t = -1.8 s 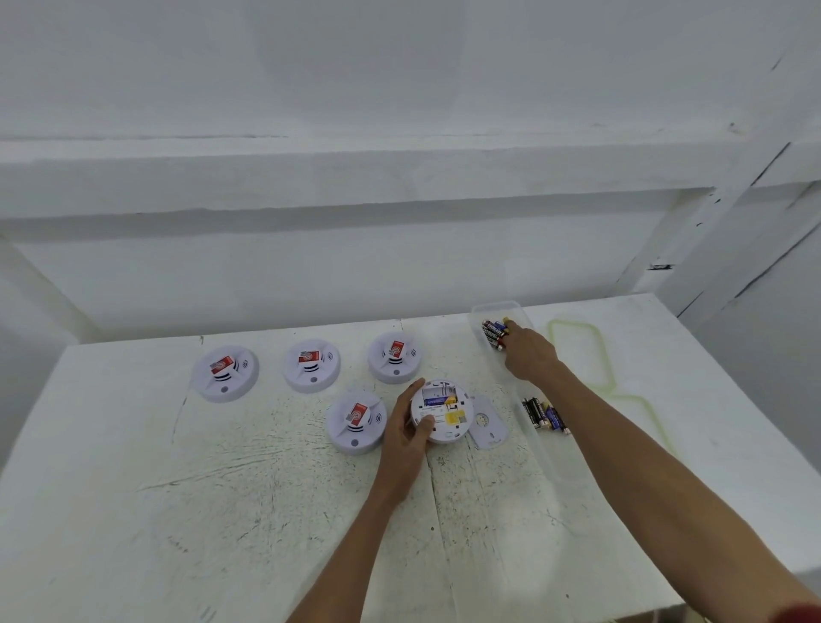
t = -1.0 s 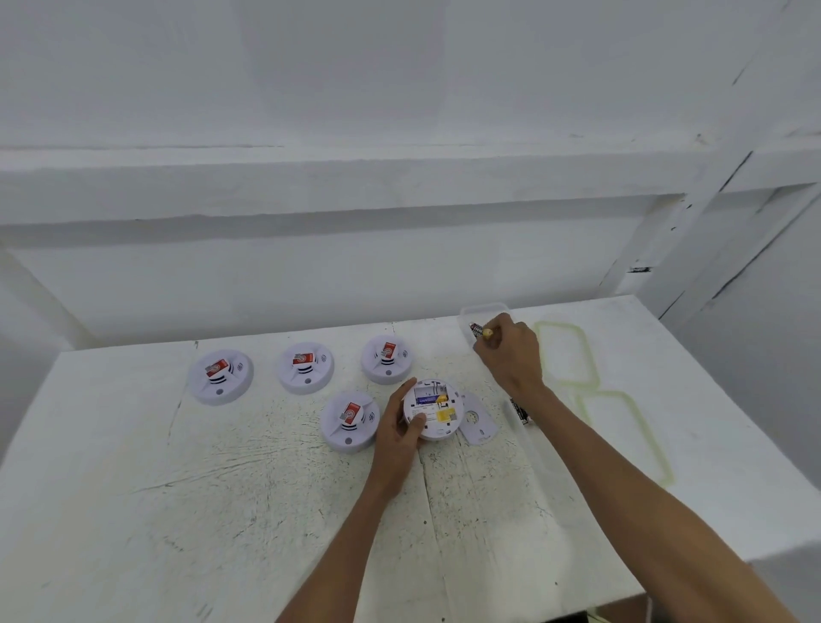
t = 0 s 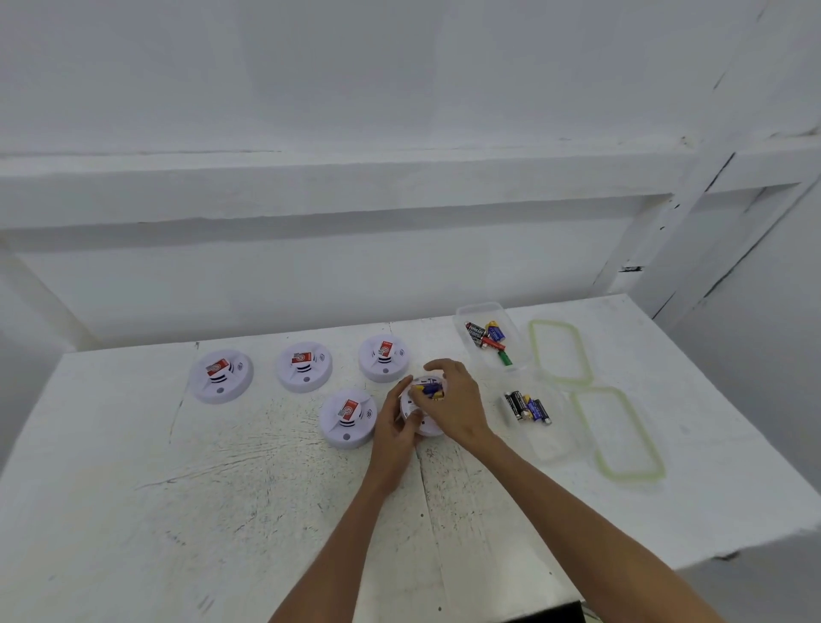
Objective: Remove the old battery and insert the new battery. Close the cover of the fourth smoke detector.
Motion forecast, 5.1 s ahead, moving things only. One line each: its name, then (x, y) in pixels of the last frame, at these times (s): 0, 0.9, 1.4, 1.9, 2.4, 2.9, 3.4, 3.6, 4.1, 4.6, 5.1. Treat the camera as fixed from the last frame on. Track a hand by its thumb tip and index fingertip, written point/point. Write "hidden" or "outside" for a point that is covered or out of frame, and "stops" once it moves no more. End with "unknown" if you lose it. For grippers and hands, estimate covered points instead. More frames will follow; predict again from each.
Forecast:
white detector cover plate: (467, 407) (467, 407) (463, 412) (449, 406) (429, 401) (430, 405) (429, 406) (427, 404) (430, 406) (446, 390) hidden
blue and yellow battery: (428, 388) (422, 386) (418, 385) (412, 387) hidden hidden hidden hidden hidden hidden hidden
left hand: (417, 410)/(413, 380) (414, 413)/(405, 381) (412, 414)/(401, 382) (407, 410)/(399, 383) (409, 403)/(401, 379) (407, 402)/(401, 383) (406, 400)/(400, 378) (406, 401)/(400, 379) (409, 400)/(403, 386) (412, 414)/(419, 393) (434, 417)/(414, 383)
right hand: (414, 391)/(424, 370) (461, 405)/(464, 383) (446, 422)/(473, 392) (433, 407)/(456, 379) (414, 411)/(434, 380) (416, 413)/(431, 392) (412, 432)/(446, 387) (413, 432)/(443, 394) (425, 434)/(444, 403) (446, 406)/(448, 394) (459, 392)/(450, 409)

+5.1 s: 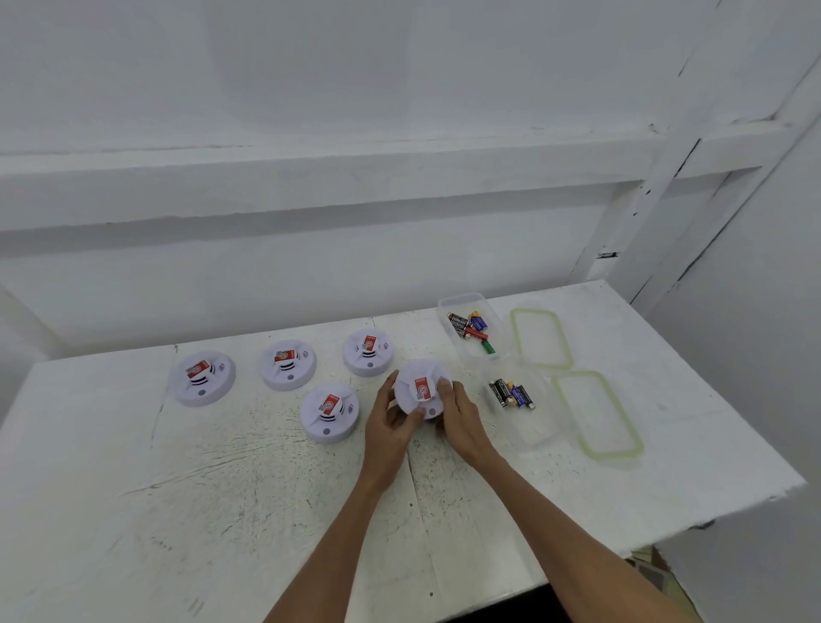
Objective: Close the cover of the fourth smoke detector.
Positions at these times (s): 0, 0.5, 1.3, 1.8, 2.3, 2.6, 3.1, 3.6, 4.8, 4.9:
left hand: (420, 408)/(399, 376) (429, 413)/(399, 374) (427, 415)/(400, 373) (424, 412)/(400, 373) (402, 403)/(400, 375) stops

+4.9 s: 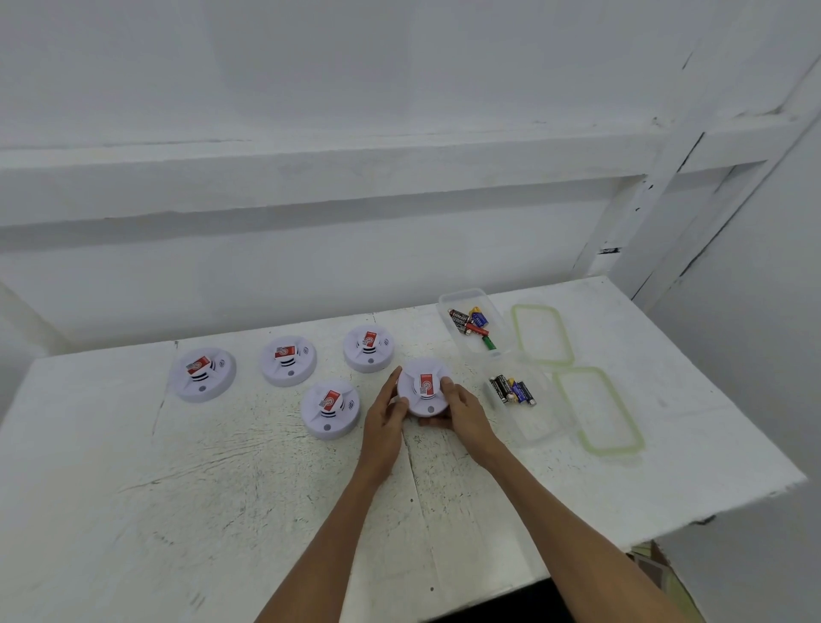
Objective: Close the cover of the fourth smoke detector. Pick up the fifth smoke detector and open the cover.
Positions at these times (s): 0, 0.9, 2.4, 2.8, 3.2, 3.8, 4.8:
round white smoke detector: (425, 387) (391, 366) (259, 417) (244, 426) stops
round white smoke detector: (330, 407) (330, 407) (330, 407) (335, 398) (346, 397) (418, 394) (426, 399)
left hand: (404, 398)/(400, 372) (369, 382)/(367, 352) (250, 410)/(247, 384) (302, 410)/(297, 384) (300, 401)/(307, 380) (399, 388)/(422, 383) (406, 401)/(416, 387)
right hand: (442, 379)/(426, 388) (412, 355)/(396, 374) (311, 395)/(297, 394) (311, 427)/(335, 378) (326, 429)/(346, 386) (444, 372)/(428, 391) (417, 404)/(433, 374)

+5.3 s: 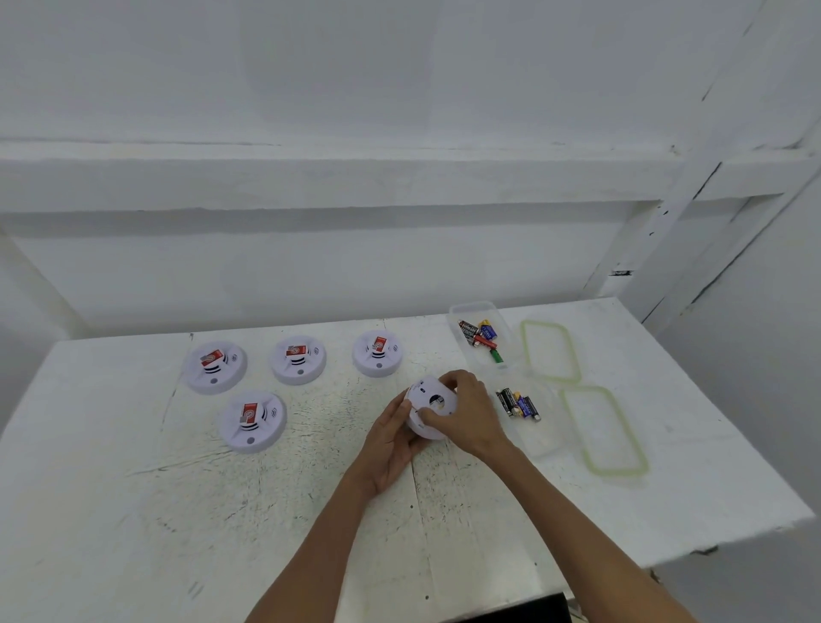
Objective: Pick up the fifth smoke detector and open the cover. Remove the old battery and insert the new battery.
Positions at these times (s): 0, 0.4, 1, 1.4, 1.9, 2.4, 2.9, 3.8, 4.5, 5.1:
round white smoke detector: (431, 409) (413, 407) (396, 402) (398, 403) (402, 402) (401, 403) (401, 403) (400, 405) (400, 402) (412, 412)
white detector cover plate: (436, 402) (437, 390) (445, 401) (439, 394) (448, 395) (456, 396) (456, 396) (456, 396) hidden hidden
left hand: (412, 403)/(420, 393) (399, 399)/(408, 391) (390, 401)/(378, 379) (393, 403)/(383, 380) (391, 401)/(385, 374) (379, 402)/(396, 393) (378, 399)/(385, 385) (380, 401)/(390, 386) (374, 399)/(381, 381) (387, 406)/(396, 389)
right hand: (423, 411)/(442, 386) (433, 383)/(447, 366) (459, 398)/(462, 384) (438, 392)/(440, 372) (390, 387)/(404, 380) (380, 383)/(403, 377) (382, 379)/(405, 375) (384, 377)/(401, 380) (391, 389)/(385, 377) (406, 389)/(400, 380)

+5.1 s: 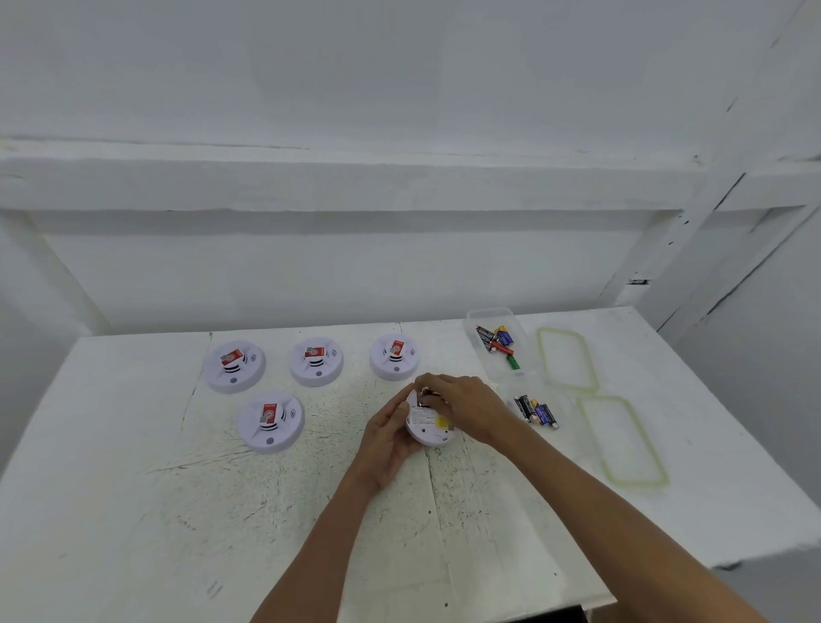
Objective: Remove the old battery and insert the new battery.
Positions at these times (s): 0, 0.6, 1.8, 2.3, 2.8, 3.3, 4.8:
round white smoke detector: (431, 416) (459, 411) (471, 421) (466, 418) (464, 418) (466, 419) (471, 419)
black battery with white lettering: (430, 392) (469, 375) (525, 399) hidden hidden hidden (524, 409)
black battery with white lettering: hidden (457, 401) (473, 415) (467, 411) (464, 411) (466, 412) (545, 407)
left hand: (405, 410)/(414, 393) (446, 416)/(443, 390) (457, 435)/(455, 403) stops
right hand: (426, 394)/(419, 384) (468, 378)/(465, 367) (531, 394)/(526, 392) (498, 400)/(493, 412) (483, 400)/(483, 414) (474, 398)/(481, 415) (557, 415)/(557, 416)

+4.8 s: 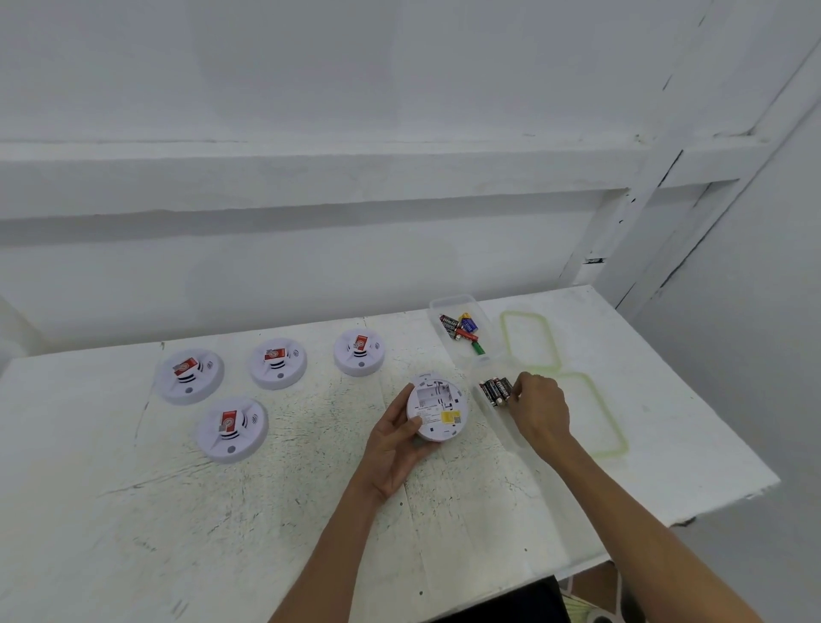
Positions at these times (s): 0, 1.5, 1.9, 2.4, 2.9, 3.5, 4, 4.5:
round white smoke detector: (437, 407) (404, 378) (405, 379) (405, 389) (403, 387) stops
black and silver battery: (449, 325) (450, 321) (454, 313) (416, 362) (411, 368) (398, 370) stops
left hand: (421, 423)/(418, 392) (389, 388)/(387, 362) (397, 385)/(391, 361) (392, 395)/(389, 373) (395, 401)/(394, 375) (392, 397)/(392, 370) stops
right hand: (521, 395)/(521, 397) (458, 333)/(458, 336) (463, 312)/(463, 310) (426, 353)/(433, 359) (422, 357)/(429, 362) (391, 374)/(390, 364) (387, 373)/(409, 349) (385, 365)/(401, 359)

